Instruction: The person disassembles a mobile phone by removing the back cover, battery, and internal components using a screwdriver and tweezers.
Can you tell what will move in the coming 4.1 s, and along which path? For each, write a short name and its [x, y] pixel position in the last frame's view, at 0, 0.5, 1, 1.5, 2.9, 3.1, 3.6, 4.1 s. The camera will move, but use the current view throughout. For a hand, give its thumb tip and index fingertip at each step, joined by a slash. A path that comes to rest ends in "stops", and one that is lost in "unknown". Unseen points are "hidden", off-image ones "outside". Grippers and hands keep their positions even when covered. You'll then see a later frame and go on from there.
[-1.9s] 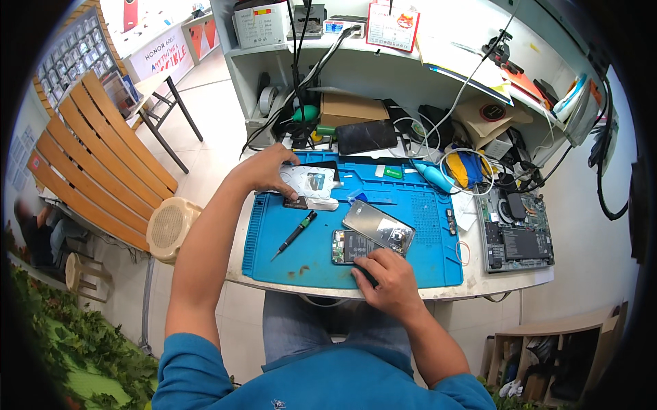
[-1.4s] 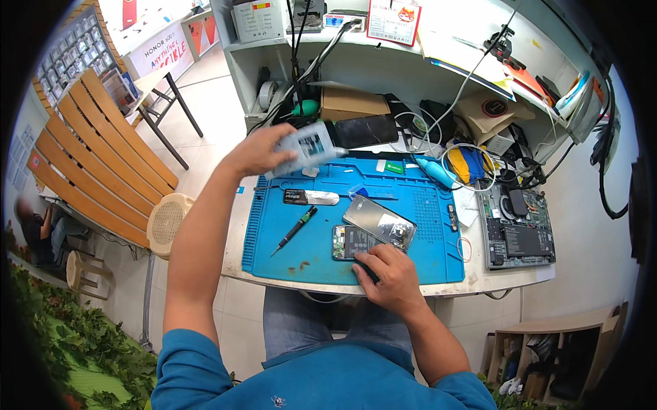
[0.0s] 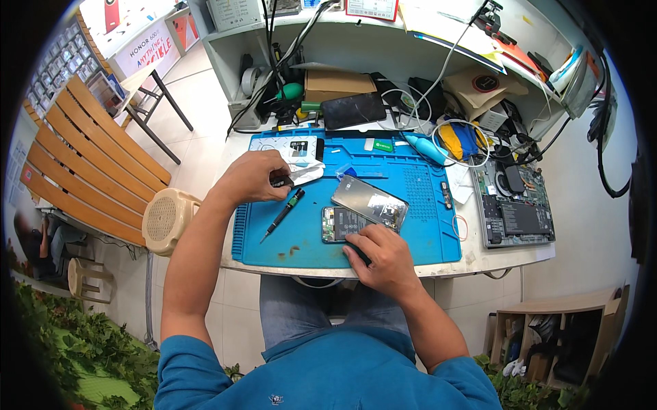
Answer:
left hand: [282, 190]/[284, 176] [248, 81]/[252, 76] [278, 50]/[273, 40] [273, 39]/[264, 36] [310, 237]/[314, 226] stops

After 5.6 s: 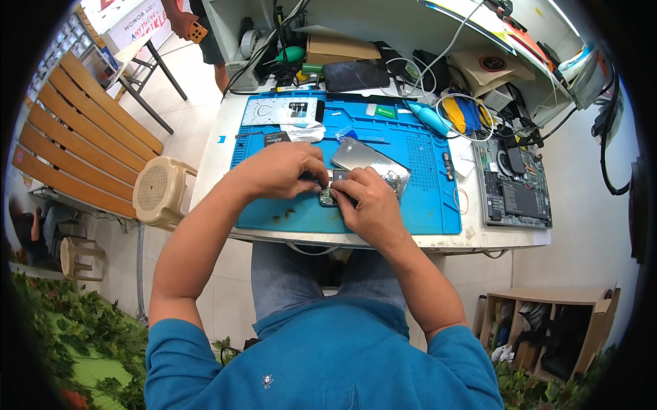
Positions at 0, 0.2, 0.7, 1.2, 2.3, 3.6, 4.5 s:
metal tweezers: [306, 179] [278, 176] [278, 176] [278, 176] [278, 176] [278, 176] [288, 181]
opened phone body: [339, 188] [339, 188] [339, 188] [339, 188] [324, 186] [331, 192] [340, 191]
left hand: [316, 193]/[327, 182] [315, 186]/[327, 181] [317, 188]/[326, 186] [315, 189]/[323, 187] [293, 206]/[292, 196] [295, 202]/[294, 191] [282, 185]/[293, 183]
right hand: [335, 194]/[336, 187] [337, 195]/[337, 188] [337, 196]/[338, 190] [337, 198]/[337, 192] [340, 209]/[324, 170] [337, 213]/[330, 191] [335, 215]/[333, 198]

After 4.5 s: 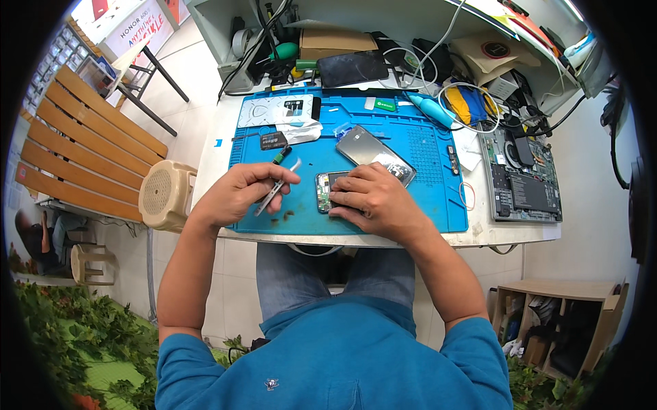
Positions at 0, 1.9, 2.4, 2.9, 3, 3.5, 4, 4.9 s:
metal tweezers: [277, 188] [302, 160] [302, 161] [300, 163] [301, 162] [304, 157] [306, 155] [317, 154]
left hand: [279, 188]/[290, 184] [323, 166]/[320, 145] [322, 165]/[319, 146] [321, 168]/[320, 145] [322, 167]/[321, 144] [323, 163]/[323, 142] [321, 161]/[322, 142] [326, 163]/[331, 143]

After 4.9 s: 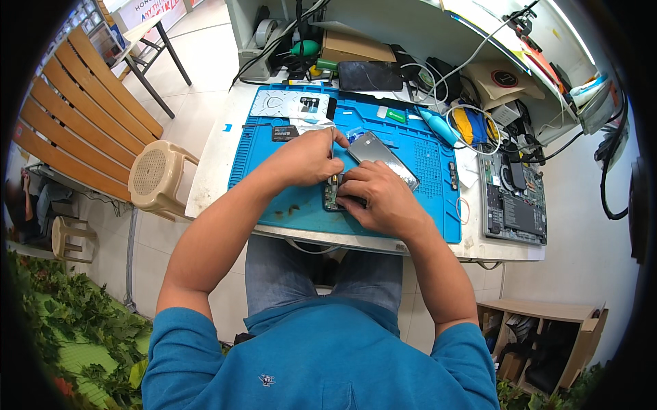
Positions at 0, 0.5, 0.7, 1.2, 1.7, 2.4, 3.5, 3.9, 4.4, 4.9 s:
metal tweezers: [333, 153] [319, 154] [320, 155] [317, 155] [314, 155] [318, 153] [319, 153] [319, 158] [320, 160] [335, 150]
left hand: [334, 163]/[340, 145] [333, 164]/[332, 141] [334, 165]/[334, 143] [331, 163]/[330, 142] [331, 164]/[327, 146] [332, 164]/[330, 145] [329, 162]/[329, 142] [332, 168]/[333, 142] [331, 168]/[338, 139] [339, 163]/[353, 141]

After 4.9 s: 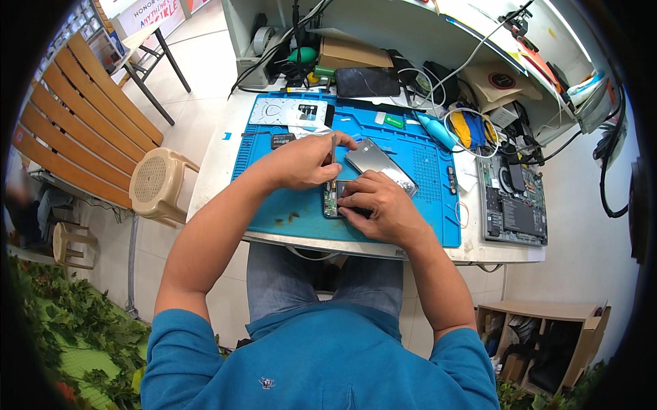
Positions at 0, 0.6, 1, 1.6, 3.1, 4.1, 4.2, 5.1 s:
metal tweezers: [334, 157] [327, 153] [325, 153] [301, 180] hidden [297, 200] [297, 200] [287, 171]
left hand: [338, 170]/[351, 147] [336, 164]/[346, 140] [335, 166]/[344, 141] [310, 180]/[317, 144] [322, 207]/[331, 203] [328, 212]/[329, 205] [327, 204]/[329, 197] [294, 181]/[296, 168]

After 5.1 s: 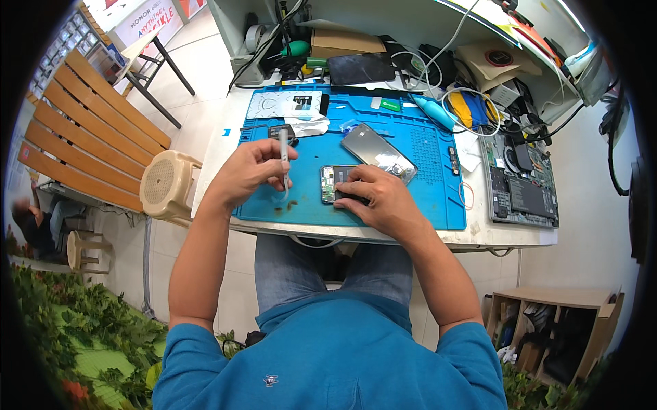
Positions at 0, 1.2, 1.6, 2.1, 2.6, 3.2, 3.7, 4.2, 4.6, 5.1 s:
metal tweezers: [284, 161] [289, 192] [298, 179] [304, 177] [299, 186] [303, 183] [315, 192] [313, 219] [310, 219] [311, 226]
left hand: [290, 170]/[294, 158] [307, 190]/[300, 184] [314, 175]/[300, 168] [318, 174]/[304, 170] [316, 181]/[300, 181] [320, 178]/[305, 176] [328, 190]/[317, 185] [327, 204]/[313, 212] [328, 202]/[312, 212] [328, 210]/[313, 219]
right hand: [340, 206]/[341, 190] [341, 207]/[340, 190] [339, 206]/[338, 190] [340, 206]/[339, 191] [340, 205]/[338, 190] [339, 206]/[337, 189] [340, 205]/[339, 190] [343, 193]/[340, 185] [341, 190]/[338, 186] [339, 187]/[336, 185]

